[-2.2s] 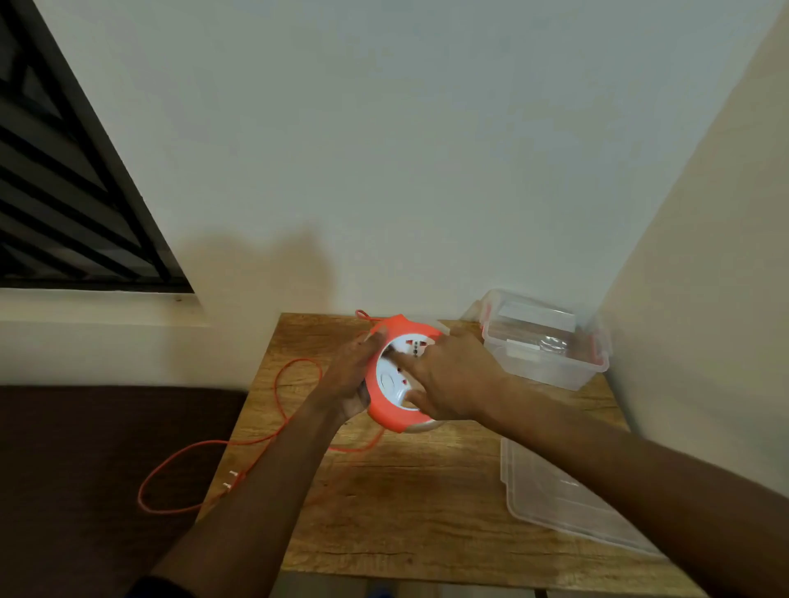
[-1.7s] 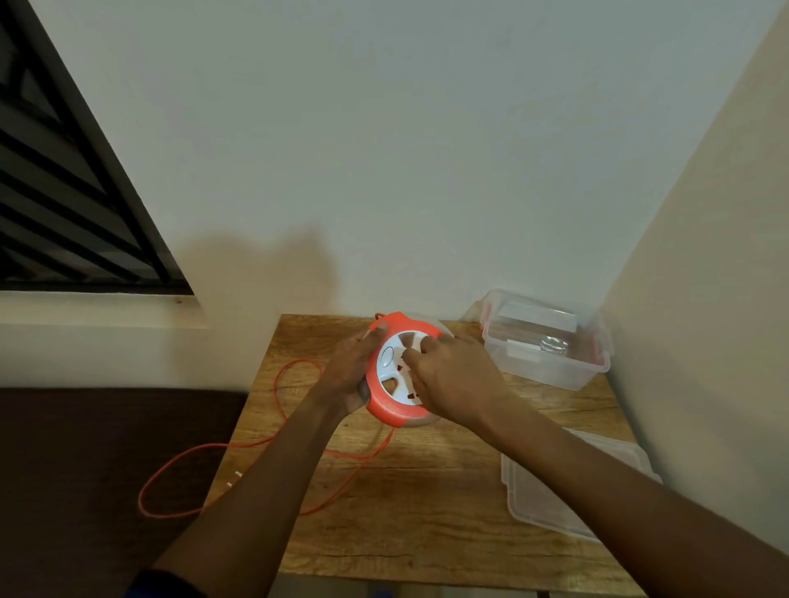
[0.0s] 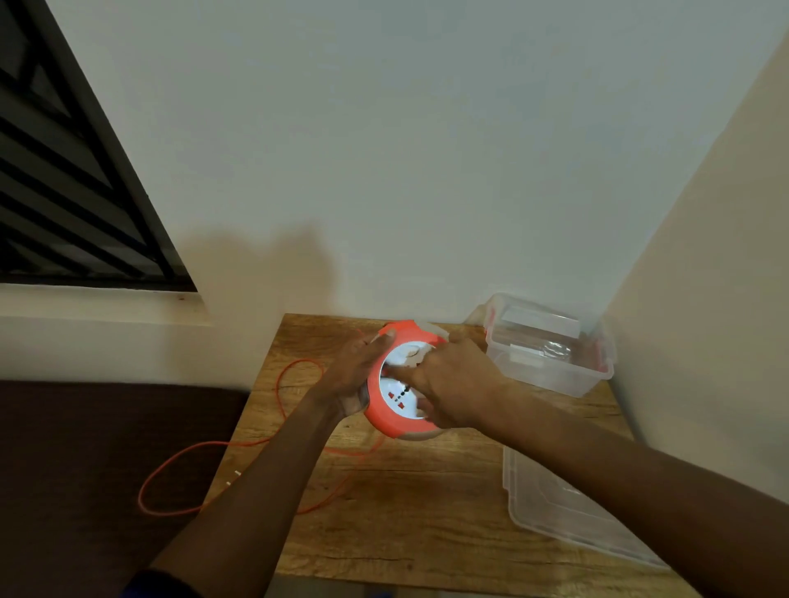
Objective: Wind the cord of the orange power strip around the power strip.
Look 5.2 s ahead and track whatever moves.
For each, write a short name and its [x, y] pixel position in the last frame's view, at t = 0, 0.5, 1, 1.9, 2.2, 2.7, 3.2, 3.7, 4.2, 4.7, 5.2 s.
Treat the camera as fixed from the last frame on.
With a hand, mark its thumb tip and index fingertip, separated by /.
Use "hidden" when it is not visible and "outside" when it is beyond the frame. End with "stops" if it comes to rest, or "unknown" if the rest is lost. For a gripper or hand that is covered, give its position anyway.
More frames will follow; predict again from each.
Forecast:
orange round power strip with cord: [411, 379] [416, 365] [410, 373] [410, 363] [414, 370] [411, 375] [416, 370] [421, 371] [416, 383] [427, 428] [427, 428]
left hand: [389, 331]/[392, 335] [389, 322]/[405, 329] [391, 330]/[406, 338] [390, 324]/[400, 330] [398, 329]/[405, 336] [393, 332]/[397, 328] [394, 330]/[403, 332] [399, 333]/[405, 335] [397, 341]/[402, 342] [416, 382]/[422, 381] [421, 380]/[424, 381]
right hand: [425, 413]/[392, 365] [396, 367]/[411, 322] [442, 392]/[396, 379] [386, 363]/[412, 327] [397, 368]/[416, 335] [430, 411]/[382, 372] [396, 381]/[399, 331] [416, 347]/[424, 333] [401, 291]/[403, 293] [426, 96]/[421, 108] [406, 235]/[407, 231]

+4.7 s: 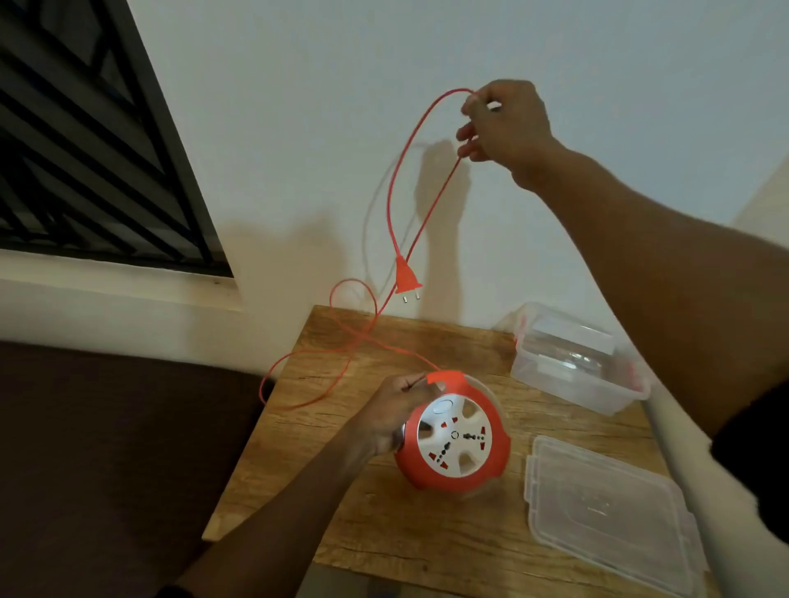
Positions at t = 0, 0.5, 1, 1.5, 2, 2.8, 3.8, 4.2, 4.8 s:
orange round power strip with cord: [454, 434] [455, 434] [457, 434] [456, 423] [442, 404] [441, 383] [433, 391] [438, 407] [439, 415]
left hand: [446, 386]/[451, 386] [453, 385]/[454, 386] [447, 386]/[450, 387] [442, 374]/[451, 374] [429, 358]/[438, 361] [423, 339]/[429, 339] [418, 347]/[425, 353] [425, 364]/[435, 368] [433, 372]/[435, 377]
right hand: [482, 99]/[475, 111] [445, 238]/[447, 234] [454, 282]/[429, 267] [478, 424]/[441, 421] [468, 436]/[413, 395] [432, 398]/[414, 370] [422, 393]/[422, 362] [434, 431]/[409, 393] [417, 415]/[456, 375]

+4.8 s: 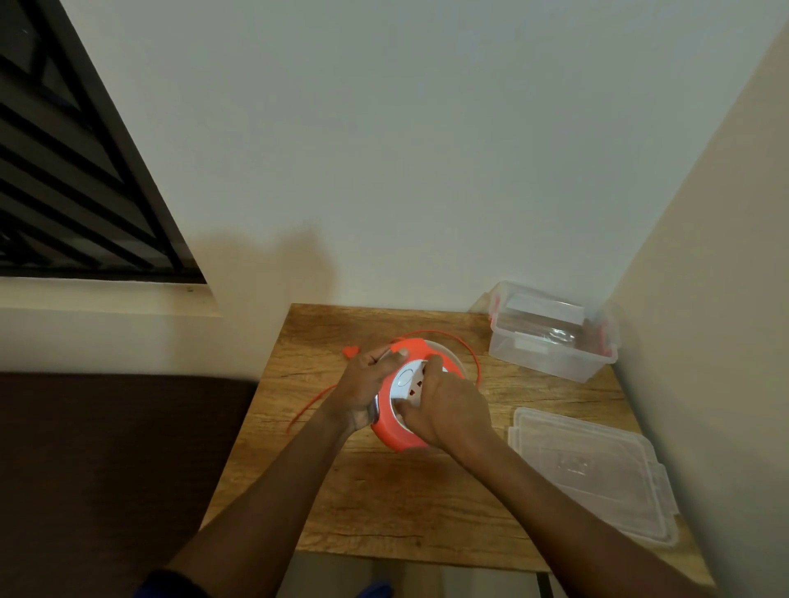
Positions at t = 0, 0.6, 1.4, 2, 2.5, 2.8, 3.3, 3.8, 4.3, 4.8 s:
orange round power strip with cord: [418, 393] [410, 397] [415, 383] [405, 388] [408, 374] [408, 374] [404, 372] [408, 375] [409, 375] [408, 403]
left hand: [409, 353]/[412, 358] [397, 355]/[408, 363] [391, 348]/[399, 350] [386, 348]/[395, 352] [383, 336]/[395, 339] [378, 337]/[390, 344] [379, 331]/[393, 337] [391, 334]/[401, 339] [387, 336]/[396, 339] [395, 358]/[401, 362]
right hand: [395, 395]/[431, 354] [419, 427]/[379, 390] [396, 378]/[412, 346] [429, 416]/[378, 385] [387, 377]/[395, 339] [397, 361]/[407, 339] [417, 394]/[373, 371] [397, 394]/[387, 348] [420, 326]/[415, 306] [354, 292]/[365, 288]

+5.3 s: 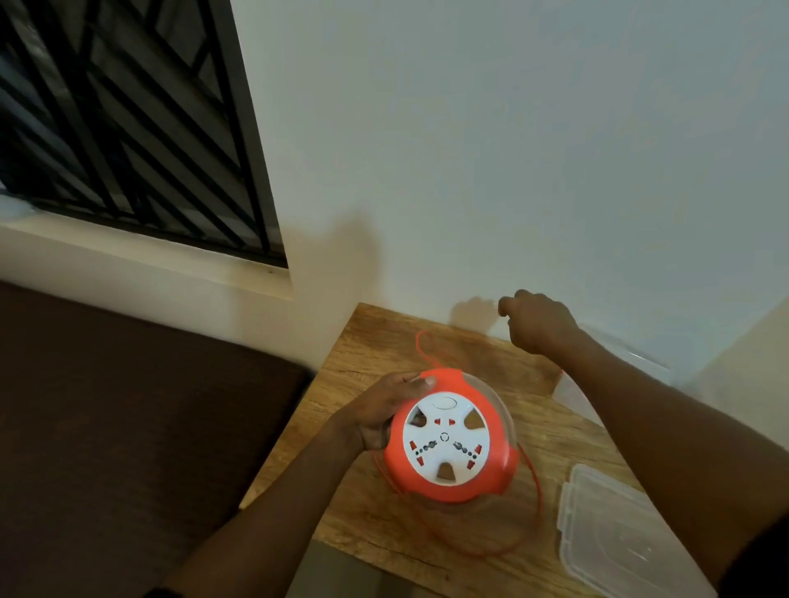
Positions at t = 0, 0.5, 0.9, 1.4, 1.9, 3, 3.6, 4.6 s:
orange round power strip with cord: [448, 436] [450, 382] [458, 380] [456, 366] stops
left hand: [438, 385]/[455, 391] [437, 333]/[449, 345] [442, 333]/[454, 343] [431, 327]/[438, 333] [443, 325]/[448, 329] stops
right hand: [522, 319]/[505, 308] [468, 401]/[427, 383] [466, 410]/[431, 357] [458, 360]/[467, 336] [470, 392]/[434, 347] [459, 388]/[432, 353] [442, 373]/[451, 326] [467, 384]/[439, 339]

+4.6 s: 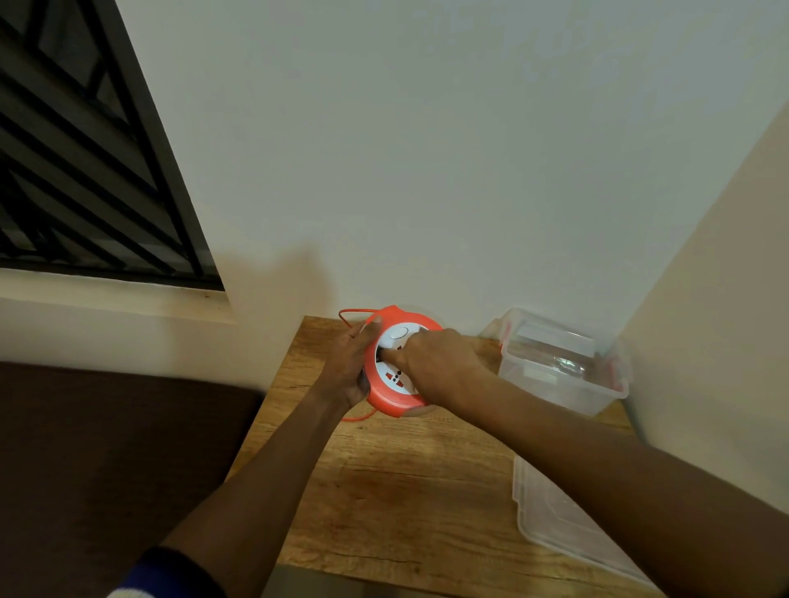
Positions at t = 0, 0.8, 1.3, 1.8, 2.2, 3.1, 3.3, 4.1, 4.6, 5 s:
orange round power strip with cord: [406, 360] [401, 353] [407, 355] [396, 345] stops
left hand: [382, 323]/[392, 325] [379, 315]/[387, 321] [377, 321]/[385, 322] [369, 308]/[378, 310] [378, 307]/[381, 308] [373, 303]/[382, 304] [371, 304]/[384, 306] [372, 308]/[384, 307] [376, 306]/[385, 308] [365, 308]/[376, 309]
right hand: [412, 377]/[381, 338] [413, 375]/[374, 340] [387, 340]/[410, 323] [414, 361]/[371, 330] [407, 370]/[375, 324] [416, 372]/[377, 339] [415, 363]/[373, 337] [389, 359]/[382, 313] [394, 351]/[401, 309] [415, 342]/[436, 314]

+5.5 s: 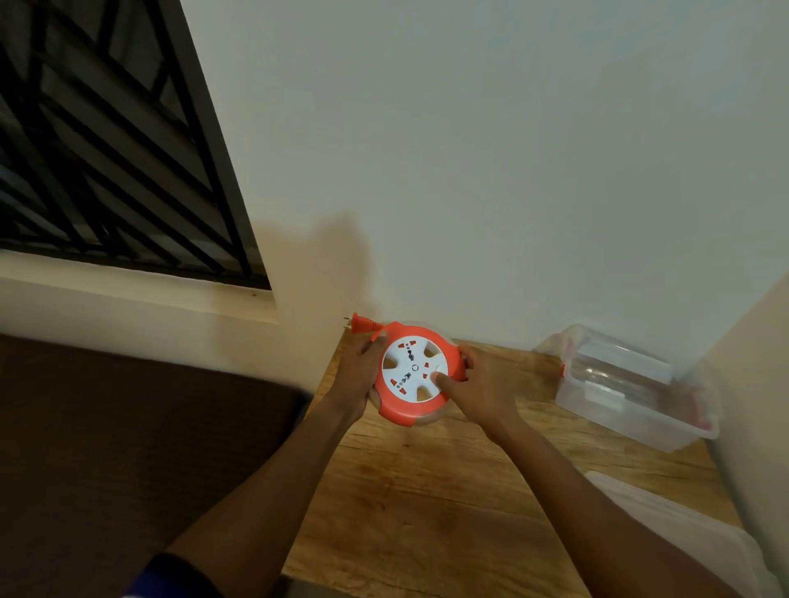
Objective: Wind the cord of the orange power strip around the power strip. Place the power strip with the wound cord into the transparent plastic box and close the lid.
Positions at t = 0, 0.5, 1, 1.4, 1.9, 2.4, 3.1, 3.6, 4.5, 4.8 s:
orange round power strip with cord: [415, 371] [395, 388] [384, 398] [390, 399] [386, 392] stops
transparent plastic box: [634, 391] [634, 391] [634, 391] [634, 391] [634, 391] [633, 383] [581, 371] [523, 382] [520, 391] [520, 392]
transparent plastic lid: [684, 540] [684, 540] [684, 540] [684, 540] [684, 540] [655, 561] [586, 510] [513, 500] [516, 503] [515, 508]
left hand: [387, 335]/[394, 334] [372, 384]/[375, 371] [362, 407]/[365, 384] [386, 387]/[386, 371] [557, 383]/[559, 359] [592, 377]/[571, 366] [524, 360]/[511, 355] [465, 380]/[459, 378] [463, 391]/[457, 389] [463, 390]/[457, 388]
right hand: [432, 374]/[451, 347] [407, 386]/[425, 366] [397, 395]/[413, 381] [438, 404]/[455, 382] [657, 479]/[697, 464] [749, 591]/[772, 580] [671, 520]/[669, 504] [589, 514]/[586, 494] [592, 515]/[598, 508] [592, 516]/[598, 507]

